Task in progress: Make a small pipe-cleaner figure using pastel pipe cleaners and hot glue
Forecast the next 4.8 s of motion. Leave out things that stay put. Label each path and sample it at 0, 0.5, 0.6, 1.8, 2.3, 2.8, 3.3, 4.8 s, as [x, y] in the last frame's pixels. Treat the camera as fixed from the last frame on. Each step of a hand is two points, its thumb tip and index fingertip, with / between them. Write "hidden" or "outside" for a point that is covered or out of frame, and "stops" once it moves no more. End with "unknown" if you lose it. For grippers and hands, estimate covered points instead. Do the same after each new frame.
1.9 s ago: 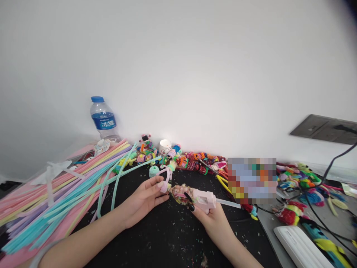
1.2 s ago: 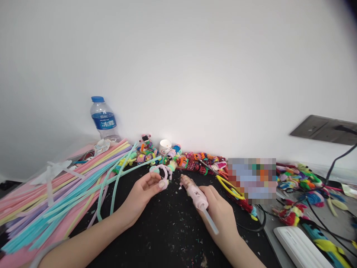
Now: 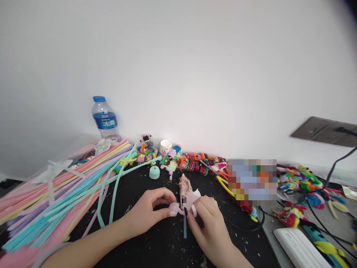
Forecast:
lilac pipe-cleaner figure: [176, 209] [175, 202] [175, 202] [175, 202] [175, 202] [176, 205] [177, 205] [179, 215]
left hand: [176, 213]/[176, 205] [175, 199]/[175, 196] [175, 198]/[175, 195] [176, 198]/[175, 196] [177, 198]/[174, 198] [178, 202]/[172, 204] [178, 202]/[172, 205] [178, 220]/[181, 214]
right hand: [191, 210]/[193, 220] [190, 216]/[184, 221] [189, 216]/[182, 220] [180, 215]/[176, 217] [181, 214]/[181, 224] [177, 215]/[177, 224] [176, 217]/[171, 223] [190, 211]/[190, 222]

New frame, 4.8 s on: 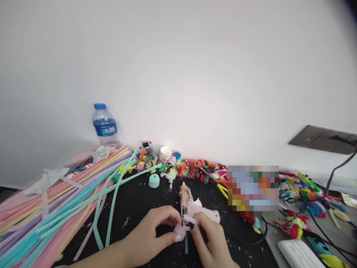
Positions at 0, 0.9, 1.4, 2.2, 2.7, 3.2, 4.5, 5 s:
pink hot glue gun: [190, 205] [190, 205] [190, 205] [189, 207] [205, 202] [202, 210] stops
lilac pipe-cleaner figure: [181, 230] [180, 227] [180, 238] [170, 202] [169, 197] [168, 198] [167, 197] [167, 195]
left hand: [180, 236]/[184, 229] [181, 230]/[180, 223] [183, 245]/[183, 237] [170, 202]/[171, 198] [169, 199]/[169, 192] [169, 198]/[167, 194] [169, 197]/[167, 195] [167, 195]/[166, 193]
right hand: [192, 225]/[192, 237] [191, 228]/[188, 236] [191, 228]/[188, 237] [203, 220]/[194, 199] [201, 210]/[200, 212] [195, 217]/[194, 211] [194, 217]/[193, 209] [194, 218]/[191, 210]

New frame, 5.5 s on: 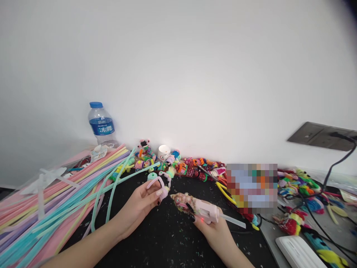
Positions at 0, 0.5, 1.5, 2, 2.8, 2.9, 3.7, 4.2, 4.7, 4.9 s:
pink hot glue gun: [199, 207] [200, 208] [199, 209] [195, 211] [199, 208] [199, 208] [201, 209] [197, 202] [190, 204] [187, 204]
lilac pipe-cleaner figure: [163, 191] [164, 194] [163, 192] [163, 191] [163, 194] [163, 193] [163, 192] [167, 202] [169, 211] [172, 220]
left hand: [161, 190]/[161, 188] [163, 192]/[164, 191] [162, 191]/[163, 186] [162, 189]/[164, 187] [163, 191]/[165, 189] [163, 190]/[164, 189] [162, 190]/[164, 189] [169, 201]/[166, 201] [170, 213]/[169, 210] [172, 224]/[173, 220]
right hand: [193, 214]/[191, 218] [192, 217]/[191, 204] [191, 217]/[189, 211] [190, 218]/[192, 220] [192, 215]/[190, 211] [191, 216]/[189, 213] [194, 215]/[197, 222] [198, 209]/[195, 202] [202, 215]/[196, 196] [195, 221]/[187, 198]

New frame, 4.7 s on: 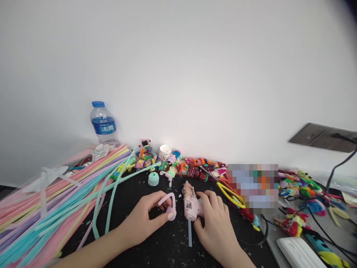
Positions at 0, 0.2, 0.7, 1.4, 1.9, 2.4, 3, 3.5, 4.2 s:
lilac pipe-cleaner figure: [171, 211] [173, 220] [176, 233] [175, 223] [175, 217] [176, 218] [177, 215] [178, 231] [176, 229]
left hand: [171, 213]/[170, 210] [173, 224]/[175, 220] [175, 238]/[179, 235] [173, 232]/[174, 215] [178, 223]/[172, 205] [180, 220]/[176, 205] [179, 217]/[177, 204] [178, 248]/[184, 218] [177, 242]/[181, 215]
right hand: [203, 215]/[197, 196] [196, 222]/[188, 199] [189, 229]/[183, 233] [194, 227]/[190, 230] [191, 228]/[187, 235] [188, 233]/[186, 242] [190, 227]/[190, 240] [191, 227]/[199, 241] [190, 230]/[196, 242]

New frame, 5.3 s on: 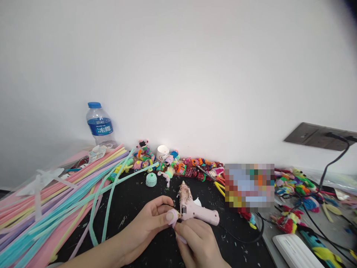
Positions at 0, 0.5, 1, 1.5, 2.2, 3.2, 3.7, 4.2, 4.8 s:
lilac pipe-cleaner figure: [173, 217] [172, 213] [172, 213] [173, 214] [174, 215] [183, 203] stops
left hand: [175, 213]/[174, 205] [171, 209]/[172, 201] [172, 209]/[173, 200] [172, 210]/[176, 201] [173, 211]/[177, 204] [169, 204]/[167, 194] [170, 214]/[169, 211] [169, 210]/[165, 216] [165, 195]/[165, 200]
right hand: [181, 232]/[172, 235] [183, 227]/[176, 223] [184, 223]/[177, 228] [186, 224]/[177, 225] [184, 226]/[178, 232] [192, 213]/[189, 215] stops

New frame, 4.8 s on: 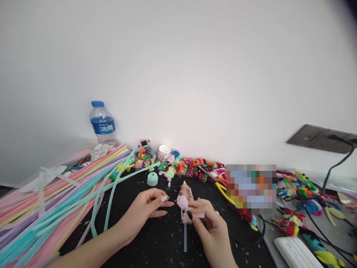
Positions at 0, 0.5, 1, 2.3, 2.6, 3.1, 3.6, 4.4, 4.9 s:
lilac pipe-cleaner figure: [183, 203] [182, 204] [180, 208] [177, 216] stops
left hand: [167, 194]/[166, 200] [170, 204]/[169, 201] [169, 213]/[176, 201] [168, 217]/[174, 215] [169, 219]/[173, 216] [173, 222]/[170, 215] [174, 220]/[171, 203] [177, 218]/[178, 214] [176, 220]/[177, 214]
right hand: [192, 214]/[190, 216] [192, 213]/[189, 217] [190, 217]/[186, 219] [186, 223]/[181, 226] [187, 221]/[181, 226] [190, 223]/[181, 226] [192, 223]/[182, 225] [190, 224]/[180, 224] [187, 224]/[181, 229]

